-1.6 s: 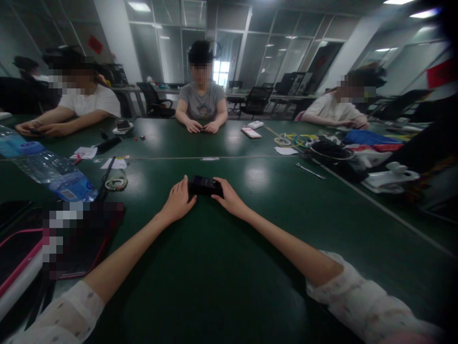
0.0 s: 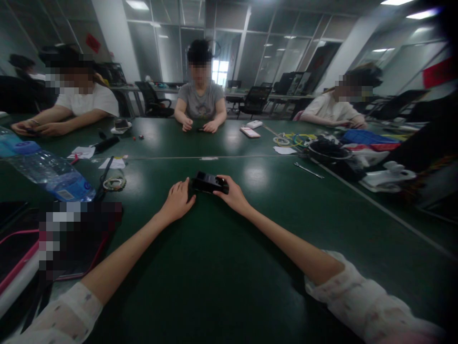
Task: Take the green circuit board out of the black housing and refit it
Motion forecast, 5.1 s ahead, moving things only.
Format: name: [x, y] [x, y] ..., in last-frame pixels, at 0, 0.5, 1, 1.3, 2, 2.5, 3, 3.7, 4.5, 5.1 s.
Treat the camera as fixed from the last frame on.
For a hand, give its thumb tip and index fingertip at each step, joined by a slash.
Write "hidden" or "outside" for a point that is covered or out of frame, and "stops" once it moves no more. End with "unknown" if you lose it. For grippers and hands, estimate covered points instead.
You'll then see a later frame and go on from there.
black plastic housing: [212, 183] [228, 171] [226, 178] [226, 177] [223, 171] [211, 179] [208, 184] stops
right hand: [215, 192]/[217, 177] [230, 182]/[238, 169] [229, 185]/[236, 173] [228, 185]/[237, 172] [227, 180]/[234, 169] [218, 187]/[221, 171] [215, 193]/[215, 177] stops

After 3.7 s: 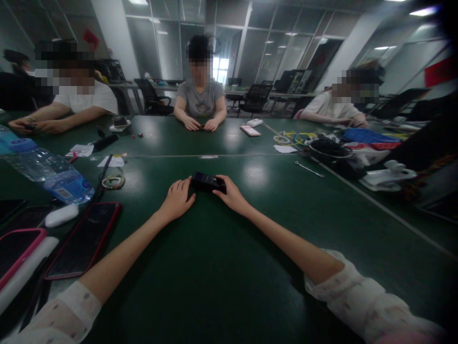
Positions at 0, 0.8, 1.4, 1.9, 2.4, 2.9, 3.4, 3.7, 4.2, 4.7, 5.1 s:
black plastic housing: [209, 183] [210, 182] [210, 183] [209, 183] [209, 183] [209, 183] [220, 169] [226, 175] stops
right hand: [215, 191]/[216, 177] [215, 192]/[216, 178] [215, 192]/[215, 178] [215, 191]/[215, 177] [215, 191]/[215, 177] [216, 190]/[217, 177] [224, 180]/[230, 168] [230, 181]/[236, 171] [224, 183]/[220, 174] [219, 188]/[215, 178] [219, 187]/[215, 178]

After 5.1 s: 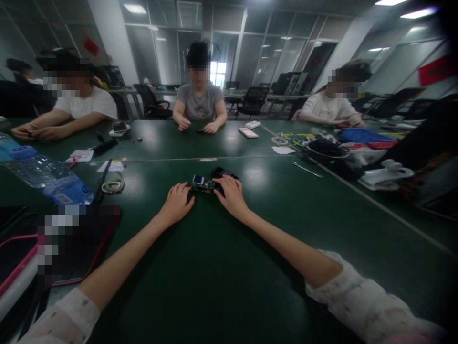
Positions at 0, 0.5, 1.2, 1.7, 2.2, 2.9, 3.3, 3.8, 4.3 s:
black plastic housing: [225, 178] [225, 178] [224, 178] [218, 172] [210, 178] [206, 185] stops
left hand: [194, 197]/[192, 189] [194, 198]/[191, 192] [194, 198]/[192, 191] [194, 198]/[192, 190] [194, 198]/[192, 191] [194, 197]/[191, 190] [193, 198]/[194, 178] stops
right hand: [218, 190]/[214, 181] [218, 190]/[214, 181] [228, 183]/[233, 170] [223, 183]/[230, 168] [217, 188]/[221, 173] [212, 195]/[213, 179] stops

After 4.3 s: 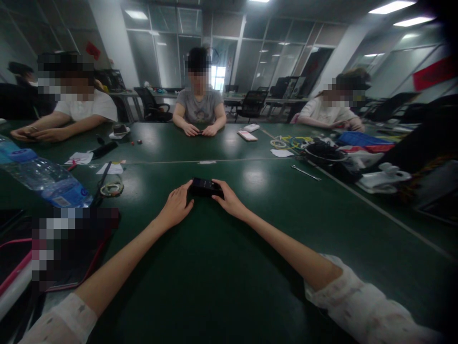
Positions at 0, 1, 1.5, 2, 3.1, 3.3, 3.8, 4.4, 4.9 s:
black plastic housing: [207, 188] [206, 188] [207, 189] [209, 183] [225, 178] [224, 178] [224, 179] [224, 181] [210, 179]
left hand: [193, 201]/[192, 180] [193, 200]/[189, 183] [193, 200]/[190, 185] [193, 200]/[191, 186] [193, 201]/[191, 195] stops
right hand: [214, 196]/[213, 180] [213, 197]/[212, 180] [213, 197]/[213, 182] [214, 193]/[217, 178] [227, 186]/[235, 176] [227, 187]/[234, 176] [227, 188]/[233, 176] [229, 187]/[234, 175] [219, 189]/[223, 171]

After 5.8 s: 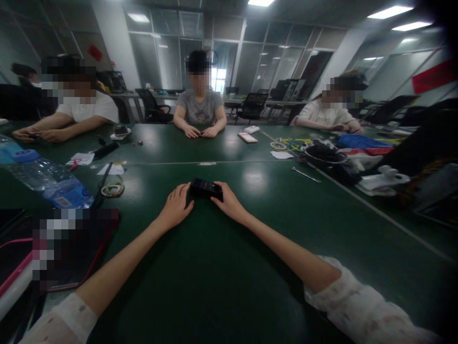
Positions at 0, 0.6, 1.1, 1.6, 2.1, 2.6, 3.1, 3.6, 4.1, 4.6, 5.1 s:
black plastic housing: [206, 189] [207, 190] [208, 190] [208, 190] [209, 190] [207, 189] [207, 189] [207, 191] [208, 190] [211, 182] [224, 180]
right hand: [214, 198]/[213, 183] [214, 198]/[213, 183] [213, 198]/[213, 183] [213, 199]/[213, 182] [213, 197]/[214, 181] [213, 197]/[214, 184] [213, 197]/[214, 184] [213, 198]/[215, 184] [212, 197]/[214, 184] [216, 191]/[220, 178] [228, 187]/[234, 177]

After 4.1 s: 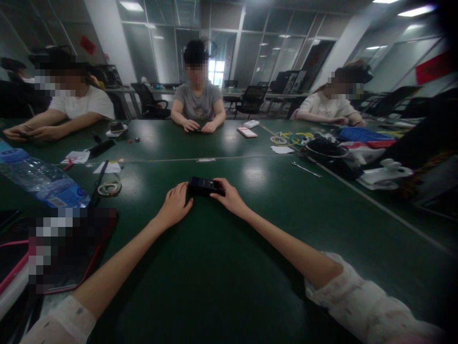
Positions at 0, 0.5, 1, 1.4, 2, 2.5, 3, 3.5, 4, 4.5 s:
black plastic housing: [207, 187] [210, 179] [224, 177] [224, 178] [225, 175] [209, 178] [206, 182] [205, 187] stops
right hand: [212, 195]/[213, 181] [215, 188]/[219, 175] [227, 184]/[234, 173] [227, 186]/[235, 173] [228, 183]/[236, 172] [218, 186]/[221, 170] [214, 191]/[215, 175] [213, 195]/[213, 179] stops

